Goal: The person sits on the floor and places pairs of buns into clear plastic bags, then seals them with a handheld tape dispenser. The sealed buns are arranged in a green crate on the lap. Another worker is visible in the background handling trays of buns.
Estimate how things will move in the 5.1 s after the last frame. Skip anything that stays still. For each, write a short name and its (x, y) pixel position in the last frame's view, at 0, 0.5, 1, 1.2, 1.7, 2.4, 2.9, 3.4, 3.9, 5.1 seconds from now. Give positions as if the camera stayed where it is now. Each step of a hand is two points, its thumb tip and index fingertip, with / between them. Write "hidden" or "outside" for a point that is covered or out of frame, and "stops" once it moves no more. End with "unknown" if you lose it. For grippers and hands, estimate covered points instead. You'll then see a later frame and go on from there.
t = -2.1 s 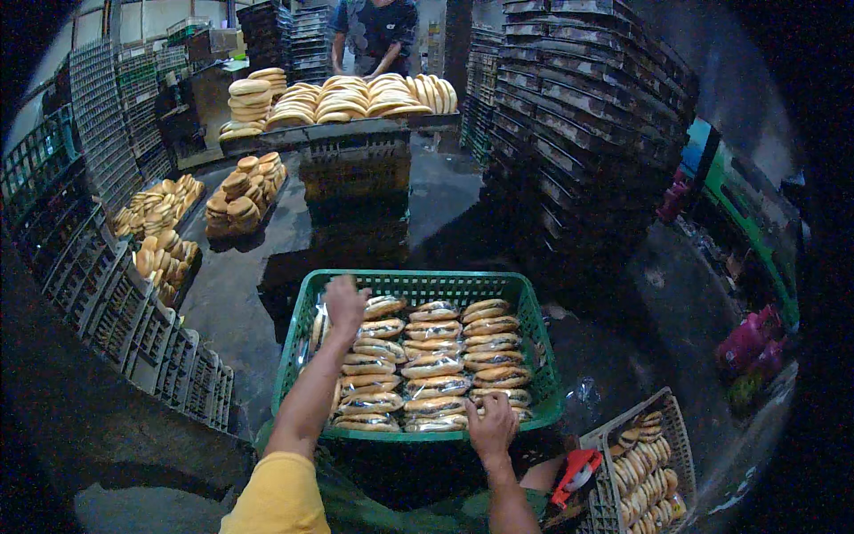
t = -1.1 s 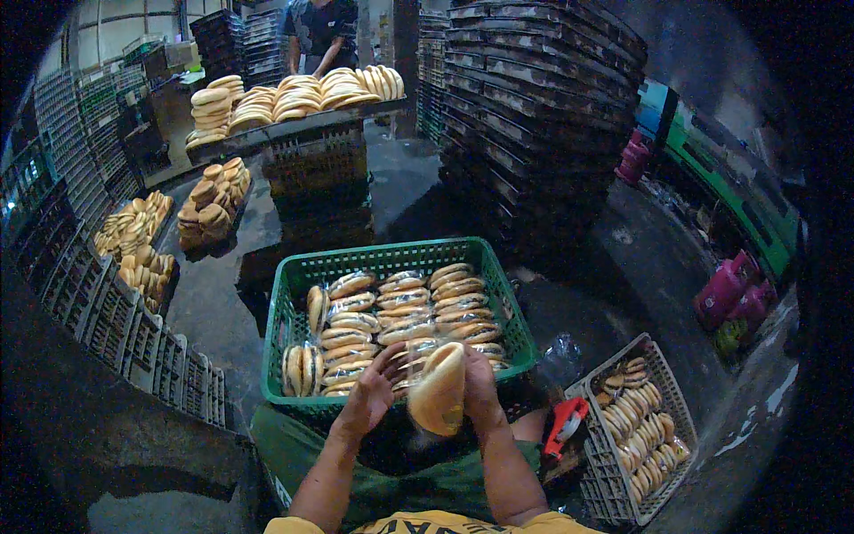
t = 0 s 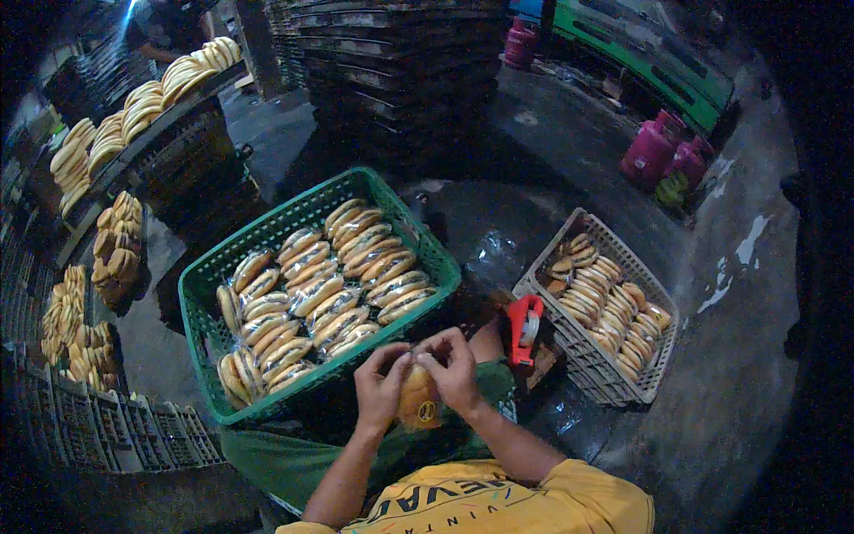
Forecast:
bagged bun pair: (419, 396) (433, 375) (446, 386) (442, 382) (440, 382) (217, 318) (219, 320) stops
bagged bun pair: (228, 308) (228, 308) (228, 308) (228, 308) (228, 308) (228, 308) (221, 272) (340, 359) (363, 373) (386, 388)
left hand: (407, 359)/(402, 347) (424, 351)/(426, 348) (438, 362)/(434, 343) (433, 361)/(429, 343) (433, 364)/(426, 346) (216, 302)/(206, 293) (227, 298)/(223, 295) (346, 370)/(321, 334) (348, 381)/(353, 343) (368, 353)/(356, 342)
right hand: (418, 356)/(427, 352) (435, 351)/(438, 350) (525, 354)/(526, 359) (519, 369)/(519, 375) (445, 374)/(450, 358) (435, 393)/(440, 379) (365, 330)/(356, 325) (349, 323)/(350, 328) (367, 317)/(372, 334) (382, 354)/(383, 347)

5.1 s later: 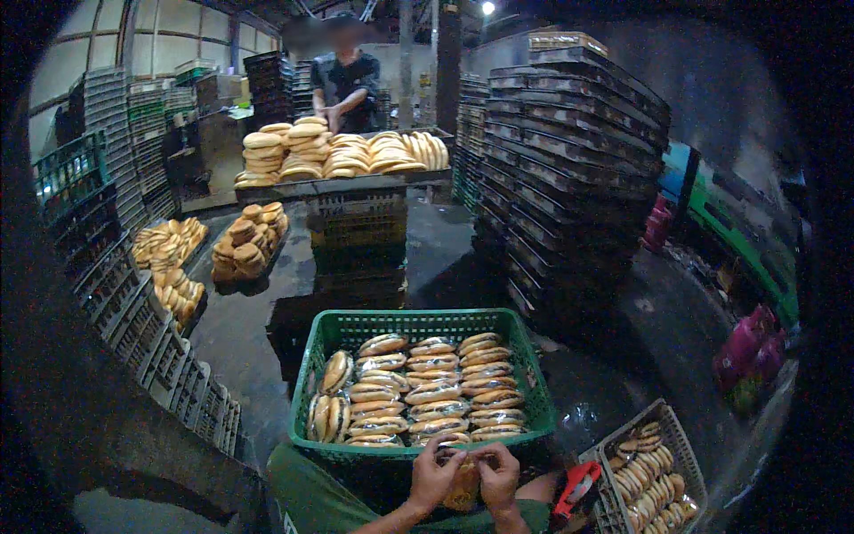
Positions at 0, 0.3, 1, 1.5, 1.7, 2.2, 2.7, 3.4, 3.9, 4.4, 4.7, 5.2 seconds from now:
bagged bun pair: (462, 483) (472, 468) (500, 489) (497, 486) (487, 486) (377, 354) (339, 357) (348, 360) stops
bagged bun pair: (336, 419) (336, 419) (336, 419) (336, 419) (336, 419) (336, 419) (336, 419) (382, 402) (442, 454) (435, 474) (451, 476) (465, 479)
left hand: (463, 452)/(457, 441) (477, 454)/(473, 446) (497, 474)/(496, 464) (497, 474)/(493, 464) (488, 472)/(482, 462) (386, 378)/(369, 359) (349, 374)/(342, 346) (360, 417)/(352, 407) (432, 457)/(430, 417) (439, 461)/(443, 435) (446, 448)/(452, 439) (462, 451)/(459, 440)
right hand: (473, 458)/(477, 453) (484, 454)/(486, 451) (566, 508)/(560, 515) (532, 499)/(532, 496) (495, 486)/(505, 473) (488, 446)/(489, 453) (502, 455)/(496, 457) (426, 425)/(416, 428) (464, 429)/(458, 438) (448, 444)/(443, 447) (463, 453)/(463, 448) (475, 457)/(478, 454)

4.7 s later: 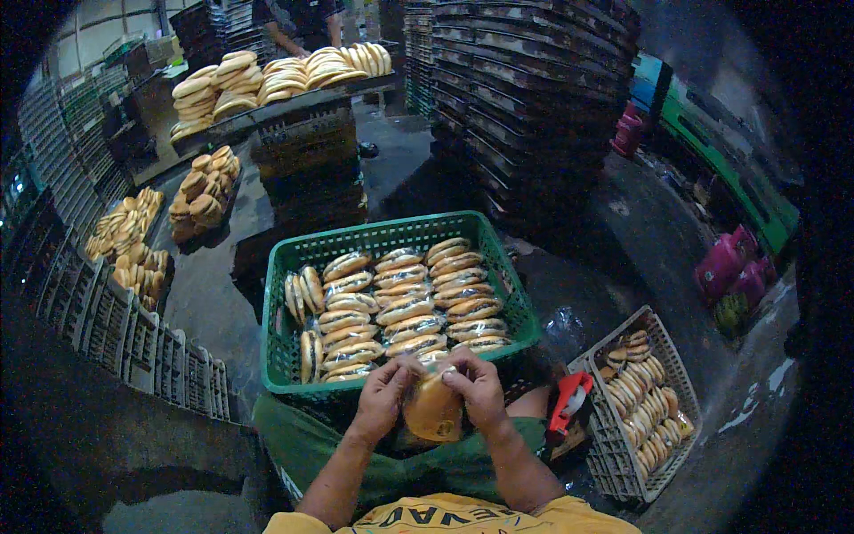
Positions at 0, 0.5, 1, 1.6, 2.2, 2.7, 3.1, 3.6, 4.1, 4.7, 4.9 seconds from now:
bagged bun pair: (432, 405) (448, 407) (470, 406) (469, 416) (462, 415) (294, 332) (300, 344) (307, 356) stops
bagged bun pair: (311, 356) (311, 356) (311, 356) (311, 356) (311, 356) (311, 356) (310, 349) (373, 379) (418, 408) (457, 420) (458, 405)
left hand: (422, 373)/(427, 362) (440, 374)/(436, 362) (465, 380)/(463, 380) (473, 397)/(472, 384) (458, 398)/(453, 387) (313, 331)/(291, 315) (313, 347)/(301, 346) (380, 386)/(360, 355) (420, 392)/(422, 370) (456, 382)/(455, 367) (459, 375)/(452, 364)
right hand: (441, 377)/(440, 372) (456, 379)/(458, 376) (480, 381)/(482, 383) (550, 431)/(549, 437) (471, 420)/(478, 403) (456, 387)/(465, 390) (446, 399)/(450, 399) (400, 356)/(394, 359) (429, 372)/(428, 375) (470, 380)/(470, 376) (476, 385)/(479, 379)

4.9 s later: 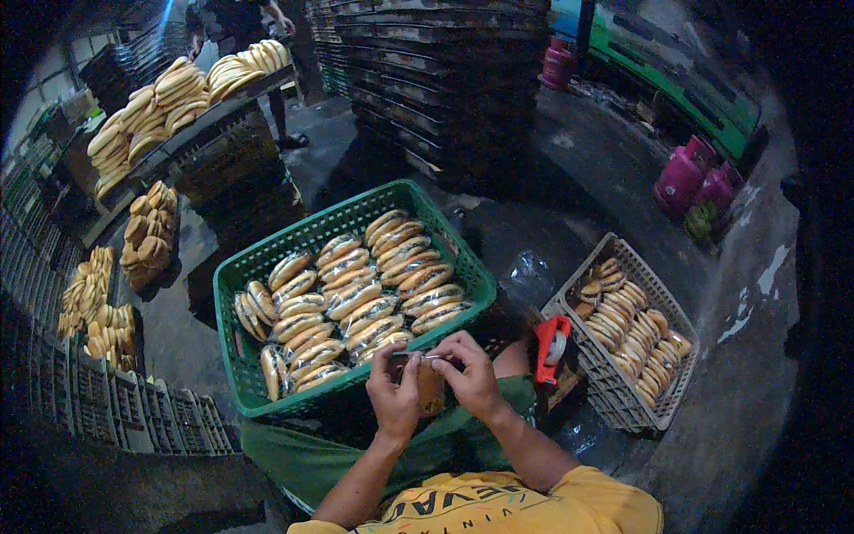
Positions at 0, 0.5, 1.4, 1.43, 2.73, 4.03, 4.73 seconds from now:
bagged bun pair: (426, 387) (460, 391) (451, 394) (449, 393) (236, 338) hidden hidden
green crate of sealed buns: (352, 299) (352, 299) (352, 299) (352, 299) (371, 279) (652, 311) (645, 317)
left hand: (415, 358)/(406, 347) (456, 371)/(449, 362) (442, 378)/(436, 367) (441, 378)/(434, 366) (219, 369)/(213, 345) (594, 278)/(594, 265) (576, 268)/(573, 259)
right hand: (438, 362)/(438, 355) (530, 354)/(532, 353) (460, 392)/(464, 376) (456, 395)/(460, 377) (500, 284)/(503, 257) (696, 414)/(701, 405) (683, 420)/(687, 413)

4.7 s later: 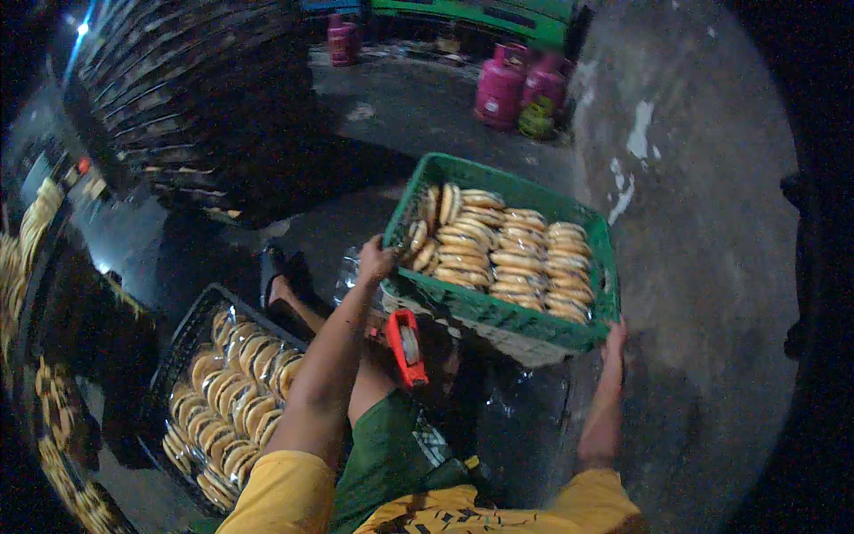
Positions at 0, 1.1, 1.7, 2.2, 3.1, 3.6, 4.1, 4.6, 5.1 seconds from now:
stacked green and black crates of buns: hidden hidden hidden hidden hidden hidden hidden (137, 405) (175, 393)
left hand: (394, 250)/(389, 241) (133, 528)/(129, 523) (149, 490)/(145, 483) (157, 493)/(153, 488) unknown

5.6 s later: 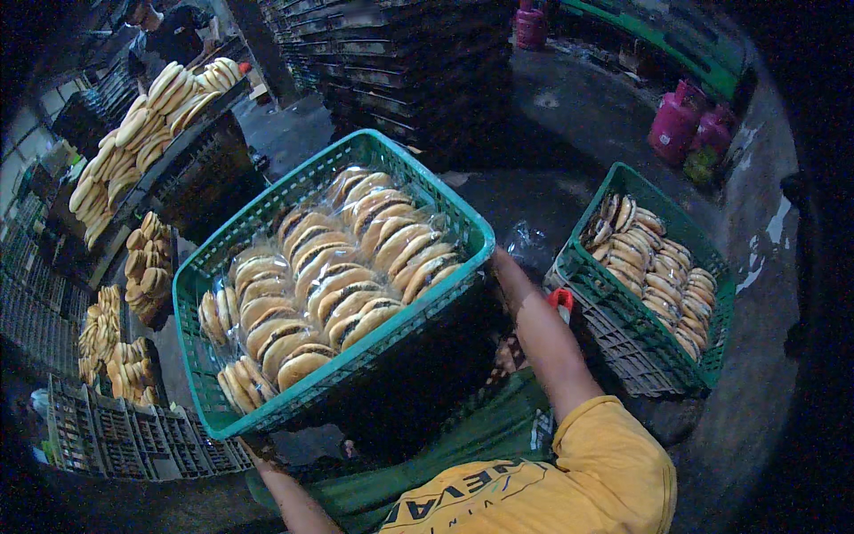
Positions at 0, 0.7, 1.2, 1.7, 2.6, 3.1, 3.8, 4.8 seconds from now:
bagged bun pair: (438, 280) (439, 275) (432, 309) (458, 367) (457, 377) (467, 390) (473, 375) (475, 378)
left hand: (223, 436)/(224, 427) (329, 401)/(331, 394) (433, 339)/(431, 311) (452, 387)/(434, 323) (430, 366)/(434, 345) (447, 351)/(454, 344) (465, 350)/(464, 354) (469, 360)/(463, 349)
right hand: (459, 224)/(454, 226) (448, 246)/(448, 238) (453, 367)/(463, 356) (473, 328)/(472, 338) (462, 340)/(465, 355) (468, 363)/(469, 359) (477, 353)/(478, 347) (523, 372)/(524, 371)

